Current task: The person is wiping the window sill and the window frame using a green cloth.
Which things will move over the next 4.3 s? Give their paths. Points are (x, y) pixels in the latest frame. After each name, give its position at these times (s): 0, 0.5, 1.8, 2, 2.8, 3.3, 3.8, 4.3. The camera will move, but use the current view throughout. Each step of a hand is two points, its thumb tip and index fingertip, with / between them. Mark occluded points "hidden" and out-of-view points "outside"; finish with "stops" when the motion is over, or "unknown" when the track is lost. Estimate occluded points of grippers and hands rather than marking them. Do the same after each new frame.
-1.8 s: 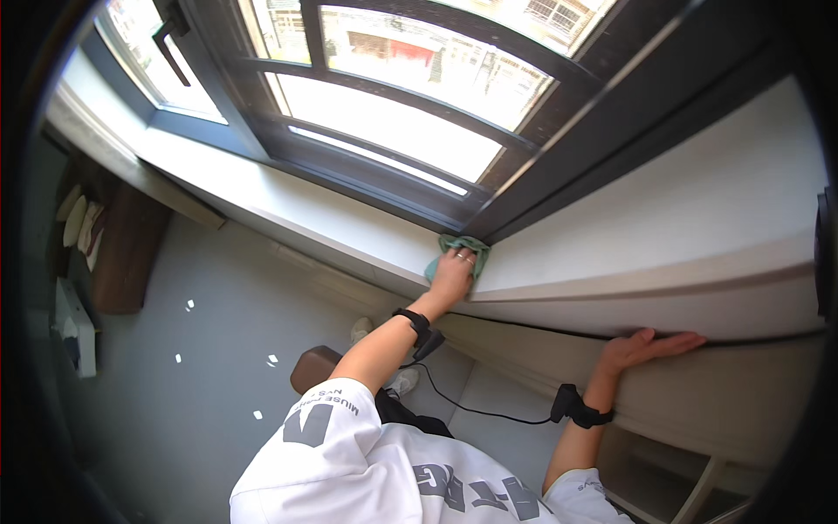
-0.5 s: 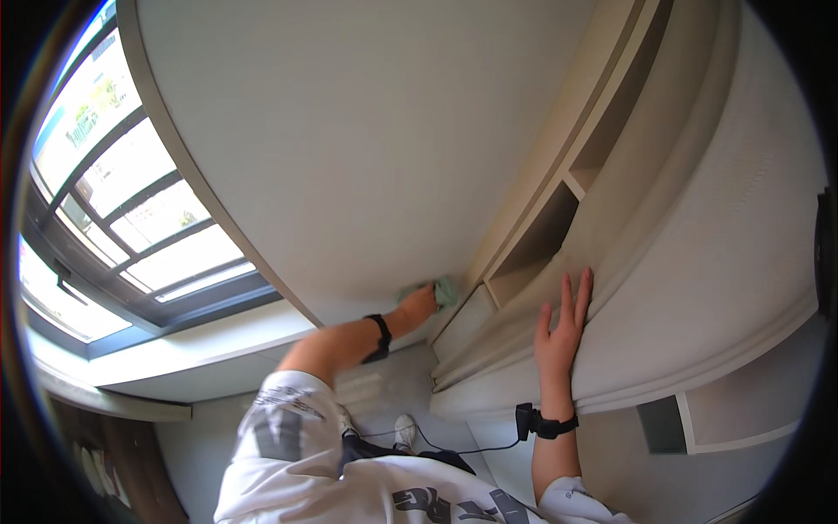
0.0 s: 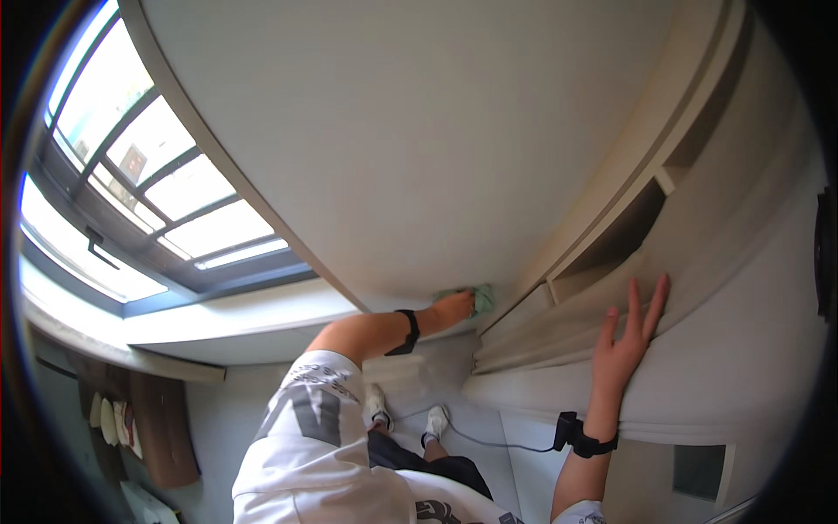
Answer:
green cloth: (477, 300) (282, 264) (176, 317) (202, 311) (139, 319) (140, 316) (44, 218) hidden
left hand: (456, 297)/(462, 295) (293, 296)/(290, 274) (188, 311)/(185, 311) (213, 311)/(212, 308) (148, 316)/(146, 314) (143, 312)/(140, 312) (47, 214)/(44, 209) unknown
right hand: (621, 305)/(636, 273) (605, 308)/(610, 281) (340, 293)/(345, 278) (346, 288)/(354, 273) (348, 301)/(361, 290) (258, 329)/(269, 316) (208, 270)/(215, 262) (181, 251)/(202, 241)

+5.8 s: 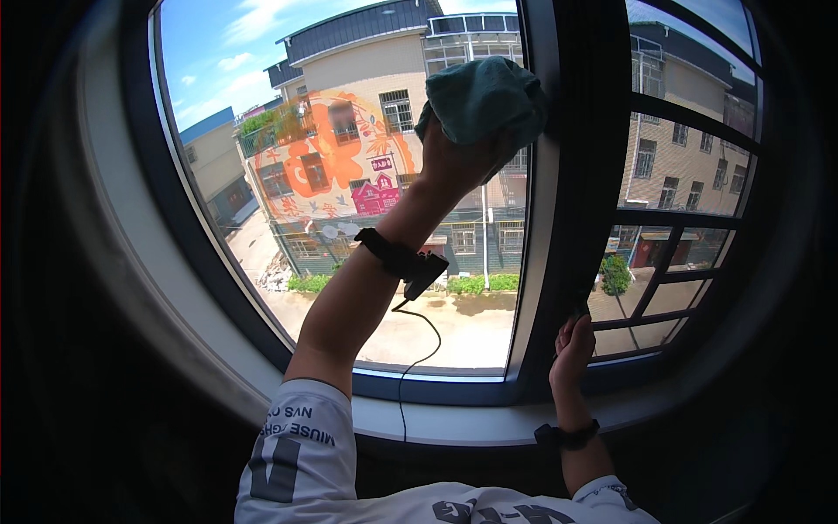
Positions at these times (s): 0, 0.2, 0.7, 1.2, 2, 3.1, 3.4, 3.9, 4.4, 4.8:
green cloth: (484, 105) (483, 15) outside outside outside outside outside outside outside outside
left hand: (516, 122)/(500, 98) (514, 37)/(496, 28) outside unknown
right hand: (584, 314)/(565, 332) (586, 315)/(566, 334) (590, 326)/(573, 338) (596, 327)/(581, 314) (619, 336)/(607, 326) (588, 334)/(564, 354) (586, 326)/(562, 348) (583, 323)/(560, 348) (596, 321)/(572, 315) (611, 312)/(595, 308)

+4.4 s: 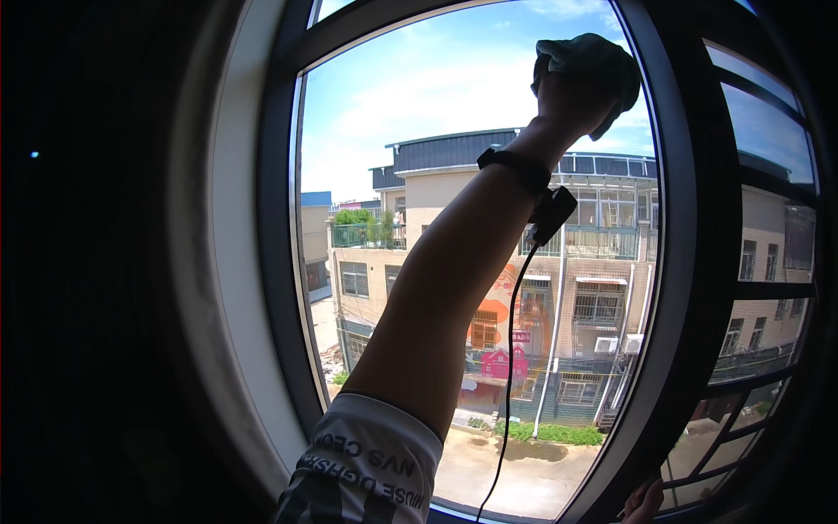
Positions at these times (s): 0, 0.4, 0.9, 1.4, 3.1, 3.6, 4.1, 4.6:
green cloth: (587, 73) (422, 55) (292, 130) (572, 104) (430, 168) (310, 200) (328, 310) (429, 214)
left hand: (613, 90)/(611, 71) (437, 61)/(436, 53) (301, 120)/(310, 117) (601, 119)/(591, 106) (452, 176)/(447, 156) (326, 204)/(321, 204) (345, 317)/(345, 308) (455, 245)/(458, 224)
right hand: (662, 478)/(642, 474) (676, 470)/(663, 468) (663, 483)/(645, 494) (643, 480)/(619, 499) (677, 477)/(652, 494) (689, 462)/(666, 473) (645, 478)/(668, 466) (408, 250)/(408, 217)

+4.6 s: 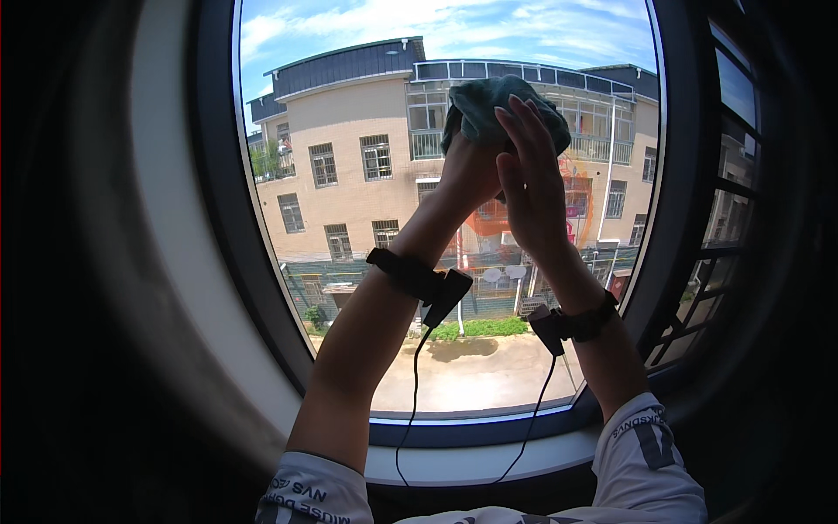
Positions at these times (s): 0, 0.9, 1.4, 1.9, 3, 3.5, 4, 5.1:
green cloth: (504, 113) (599, 84) (556, 69) (644, 94) (600, 287) (606, 265) (601, 234) (295, 306)
left hand: (521, 147)/(519, 125) (497, 268)/(522, 247) (469, 198)/(471, 155) (434, 270)/(416, 226) (417, 332)/(385, 275) (403, 349)/(380, 301) (375, 409)/(360, 384) (325, 423)/(315, 402)
right hand: (500, 154)/(500, 115) (599, 24)/(613, 15) (536, 33)/(549, 8) (633, 63)/(639, 44) (596, 277)/(607, 254) (601, 254)/(614, 232) (594, 231)/(609, 207) (289, 317)/(274, 291)

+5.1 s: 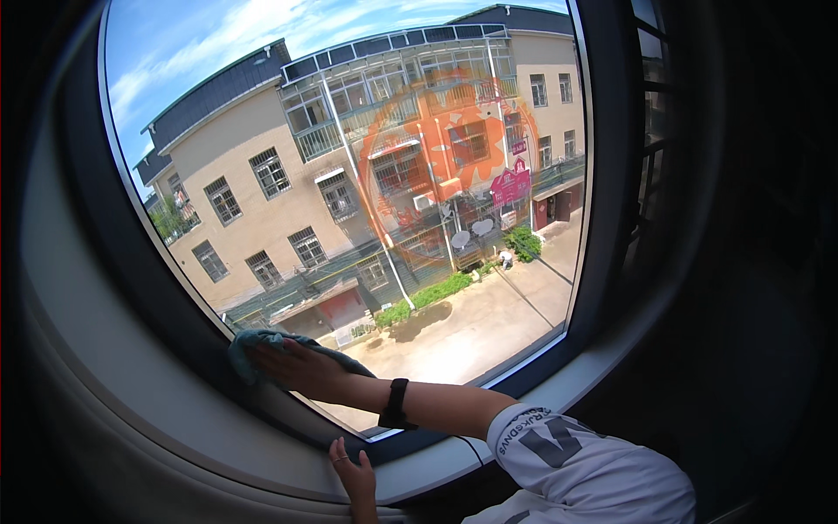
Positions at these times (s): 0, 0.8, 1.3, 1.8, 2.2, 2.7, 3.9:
green cloth: (281, 356) (368, 350) (551, 211) (552, 275) (554, 218) (523, 281) (250, 283)
left hand: (362, 455)/(341, 441) (366, 433)/(347, 422) (377, 396)/(343, 380) (391, 409)/(357, 392) (419, 411)/(394, 396) (391, 408)/(366, 392) (308, 469)/(287, 455)
right hand: (280, 371)/(254, 351) (378, 365)/(354, 355) (542, 211)/(552, 183) (544, 270)/(555, 249) (546, 222)/(557, 198) (508, 285)/(525, 259) (239, 321)/(218, 285)

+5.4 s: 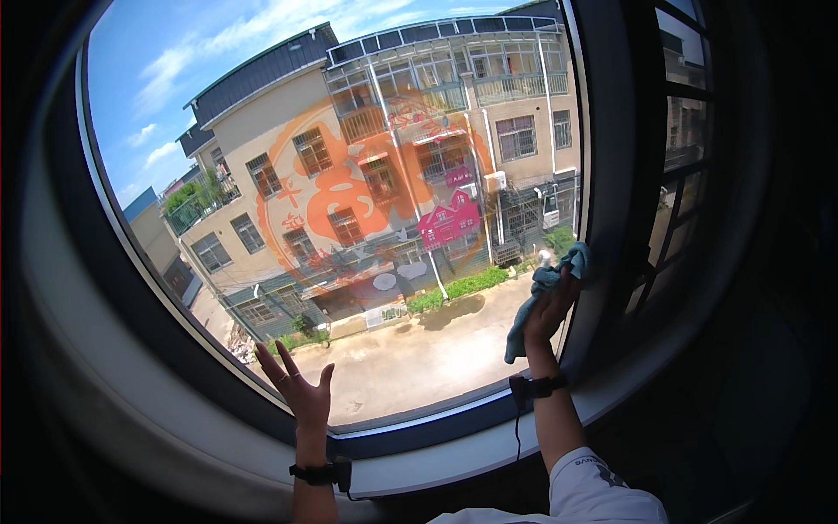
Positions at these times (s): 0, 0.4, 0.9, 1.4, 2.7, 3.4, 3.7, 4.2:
green cloth: (546, 291) (524, 302) (529, 368) (339, 354) (374, 451) (477, 431) (470, 438) (544, 409)
left hand: (328, 368)/(275, 341) (333, 373)/(282, 346) (334, 380)/(302, 353) (297, 420)/(285, 402) (337, 501)/(333, 489) (363, 496)/(362, 484) (429, 494)/(431, 485) (467, 475)/(462, 452)
right hand: (545, 290)/(563, 269) (525, 299)/(548, 281) (537, 356)/(555, 351) (328, 366)/(320, 347) (380, 462)/(369, 445) (475, 439)/(484, 419) (469, 449)/(467, 433) (540, 413)/(555, 397)

